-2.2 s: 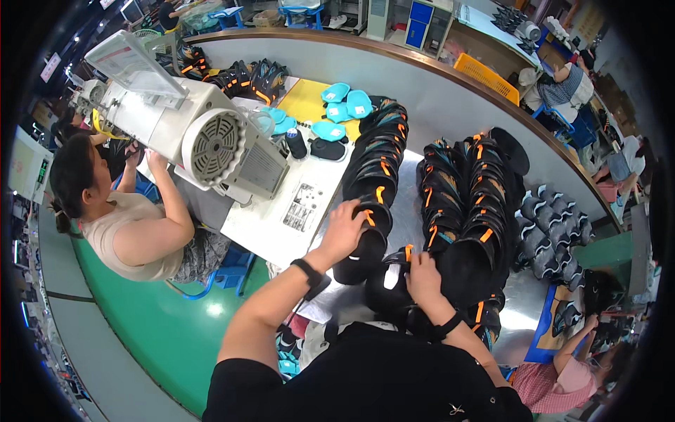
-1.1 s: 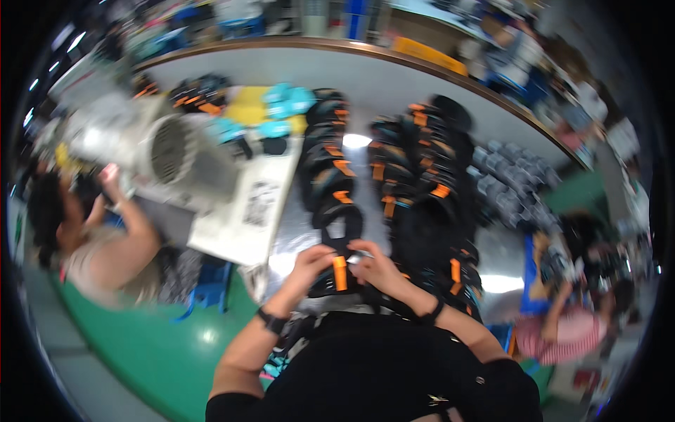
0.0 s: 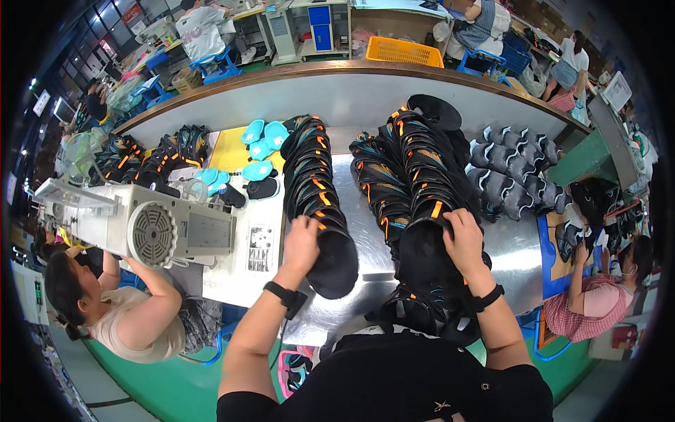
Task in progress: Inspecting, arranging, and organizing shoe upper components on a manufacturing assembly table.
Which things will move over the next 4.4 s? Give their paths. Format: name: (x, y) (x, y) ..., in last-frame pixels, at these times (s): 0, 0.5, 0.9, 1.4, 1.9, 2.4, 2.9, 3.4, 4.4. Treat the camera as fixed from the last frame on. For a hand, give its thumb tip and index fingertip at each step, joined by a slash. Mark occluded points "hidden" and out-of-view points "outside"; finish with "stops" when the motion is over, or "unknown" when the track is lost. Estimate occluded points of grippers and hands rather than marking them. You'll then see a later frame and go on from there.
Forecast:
short nested stack of black shoe uppers: (432, 190) (432, 190) (432, 190) (432, 190) (432, 190) (432, 190) (432, 190) (433, 197) (377, 241)
black shoe upper with orange tab: (427, 251) (346, 267) (354, 255) (358, 253) (364, 261) (365, 311) (379, 312) (320, 273) (305, 251)
left hand: (311, 240)/(316, 225) (310, 212)/(317, 200) (295, 218)/(290, 205) (296, 211)/(291, 200) (302, 222)/(303, 212) (340, 297)/(345, 292) (371, 305)/(367, 280) (306, 247)/(294, 226) (369, 281)/(347, 234)
right hand: (448, 231)/(449, 215) (367, 269)/(366, 255) (376, 271)/(376, 258) (373, 298)/(376, 286) (380, 305)/(381, 292) (364, 305)/(362, 289) (379, 280)/(376, 279) (442, 215)/(452, 177) (405, 258)/(404, 232)

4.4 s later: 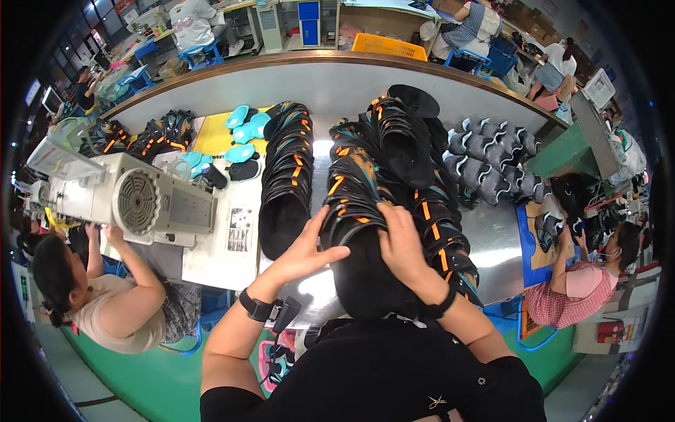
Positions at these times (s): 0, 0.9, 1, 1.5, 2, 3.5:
short nested stack of black shoe uppers: (355, 216) (340, 229) stops
black shoe upper with orange tab: (371, 276) (344, 292) (346, 296) (332, 306) (291, 245) (281, 248)
black shoe upper with orange tab: hidden hidden hidden hidden (340, 279) (332, 308)
left hand: (347, 252)/(326, 208) (328, 289)/(342, 271) (338, 304)/(332, 270) (324, 291)/(317, 281) (282, 221)/(288, 198) (318, 297)/(313, 294)
right hand: (383, 232)/(382, 205) (350, 253)/(346, 249) (348, 266)/(344, 260) (329, 280)/(329, 279) (342, 258)/(339, 254) (325, 291)/(325, 290)

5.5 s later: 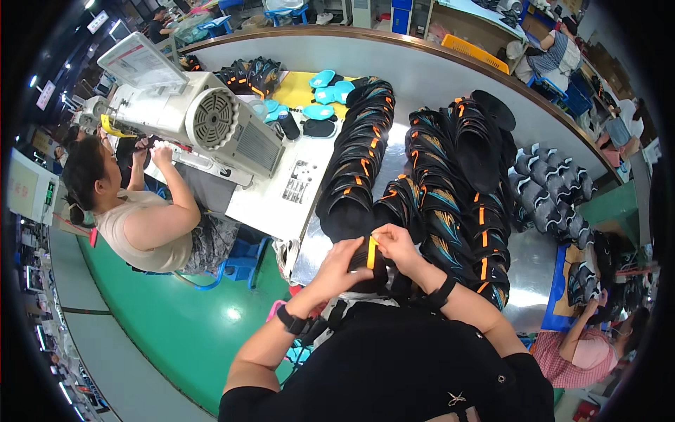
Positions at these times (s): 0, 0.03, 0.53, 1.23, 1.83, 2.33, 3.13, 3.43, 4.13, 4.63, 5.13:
black shoe upper with orange tab: (368, 266) (368, 268) (340, 226) (358, 215) (358, 215) (358, 215) hidden hidden hidden hidden hidden
black shoe upper with orange tab: hidden hidden (385, 240) (369, 253) (367, 281) (365, 267) (337, 224) (338, 231) (338, 231) hidden hidden
black shoe upper with orange tab: hidden hidden hidden hidden hidden hidden (391, 250) (390, 261) (381, 282) (338, 251) (340, 231)
black shoe upper with orange tab: hidden hidden hidden hidden hidden hidden hidden (391, 222) (391, 222) (392, 236) (385, 249)
left hand: (362, 262)/(362, 246) (360, 264)/(364, 244) (331, 194)/(342, 162) (355, 222)/(357, 220) (366, 264)/(368, 262) (358, 260)/(368, 232) (338, 202)/(360, 181) (371, 224)/(371, 224) (375, 254)/(373, 253) (329, 233)/(336, 213) (334, 202)/(343, 177)
right hand: (371, 240)/(370, 239) (373, 237)/(370, 237) (398, 226)/(395, 215) (385, 261)/(386, 240) (376, 265)/(375, 264) (381, 238)/(382, 234) (403, 234)/(403, 230) (399, 250)/(403, 246) (381, 257)/(385, 257) (381, 218)/(379, 205) (408, 240)/(407, 223)

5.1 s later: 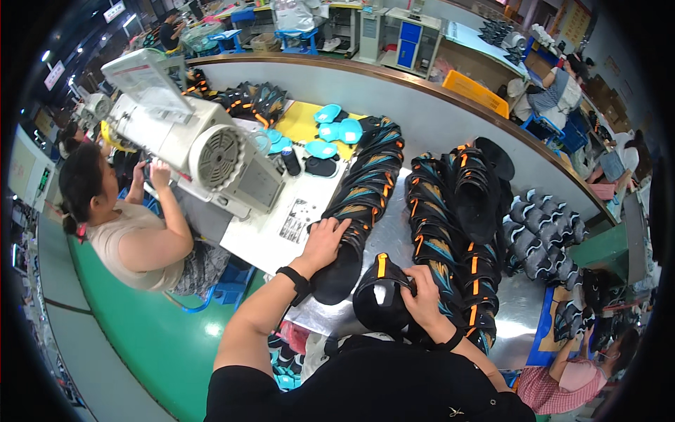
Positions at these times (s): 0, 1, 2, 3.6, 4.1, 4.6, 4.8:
black shoe upper with orange tab: (337, 272) (347, 282) hidden hidden hidden hidden hidden
black shoe upper with orange tab: (383, 298) (388, 327) (328, 277) (348, 291) hidden hidden hidden
black shoe upper with orange tab: hidden hidden (395, 338) (360, 329) (317, 292) (329, 301) (329, 301)
left hand: (334, 244)/(345, 221) (376, 308)/(373, 305) (329, 245)/(337, 233) (352, 327)/(367, 309) (314, 260)/(319, 246) (393, 322)/(393, 313) (375, 344)/(378, 341)
right hand: (405, 290)/(406, 274) (388, 304)/(390, 305) (404, 318)/(406, 316) (386, 325)/(391, 318) (427, 315)/(444, 296) (415, 321)/(421, 306) (423, 319)/(429, 305)

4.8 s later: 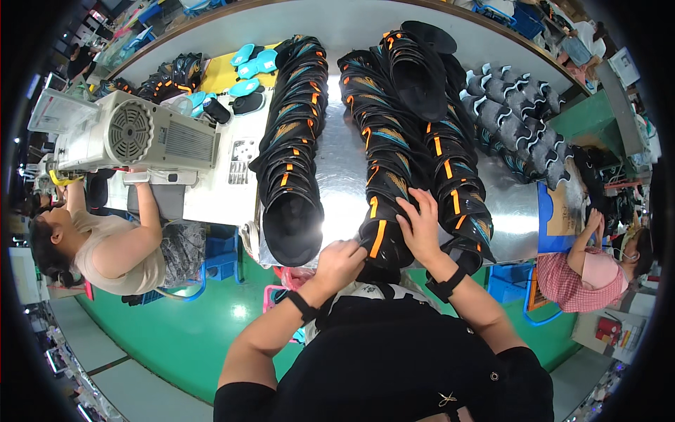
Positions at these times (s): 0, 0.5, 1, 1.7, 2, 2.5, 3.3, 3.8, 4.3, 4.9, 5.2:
black shoe upper with orange tab: (382, 245) (344, 254) (358, 219) (306, 235) (295, 227) (285, 225) (279, 240) hidden hidden hidden hidden
black shoe upper with orange tab: hidden hidden hidden (384, 238) (384, 241) (348, 237) (345, 268) (294, 252) (299, 241) stops
black shoe upper with orange tab: hidden hidden hidden hidden hidden hidden (389, 215) (391, 223) (383, 234) (387, 242) (374, 247)
left hand: (358, 260)/(359, 256) (338, 247)/(341, 241) (360, 213)/(353, 214) (284, 213)/(281, 191) (287, 194)/(303, 176) (280, 194)/(279, 161) (328, 252)/(321, 258) (277, 241)/(280, 219) (294, 201)/(288, 168) (370, 254)/(370, 247) (355, 244)/(353, 228)
right hand: (401, 217)/(401, 200) (347, 235)/(345, 231) (366, 206)/(369, 207) (381, 221)/(375, 207) (388, 233)/(379, 220) (364, 233)/(364, 202) (339, 245)/(346, 241) (379, 209)/(372, 191) (401, 213)/(395, 193) (402, 203)/(402, 195) (378, 226)/(375, 222)

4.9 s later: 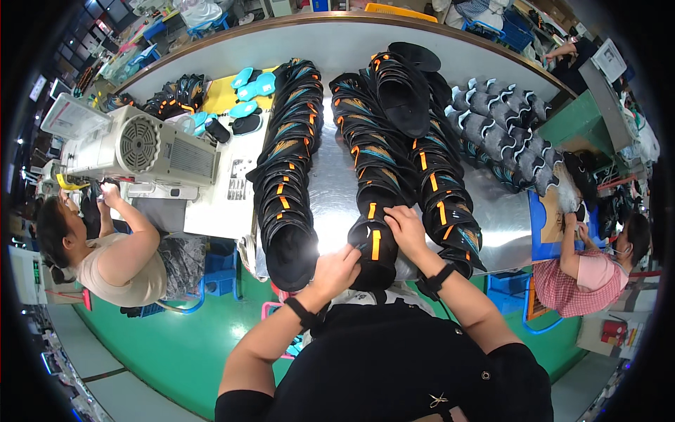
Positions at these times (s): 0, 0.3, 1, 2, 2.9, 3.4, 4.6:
long nested stack of black shoe uppers: (288, 156) (288, 156) (288, 156) (288, 156) (288, 156) (288, 156) (300, 148)
black shoe upper with orange tab: (373, 253) (360, 256) (328, 281) (286, 240) (286, 240) (286, 240) hidden
black shoe upper with orange tab: (378, 208) (378, 208) (378, 208) (354, 237) (348, 298) (317, 274) hidden
left hand: (358, 265)/(357, 258) (341, 253)/(340, 239) (312, 276)/(320, 251) (339, 215)/(336, 211) (340, 278)/(339, 270) (321, 285)/(305, 240) (291, 236)/(284, 208)
right hand: (387, 216)/(388, 209) (364, 237)/(361, 234) (339, 244)/(337, 248) (358, 235)/(351, 210) (355, 269)/(354, 266) (320, 232)/(318, 234) (289, 90)/(276, 71)

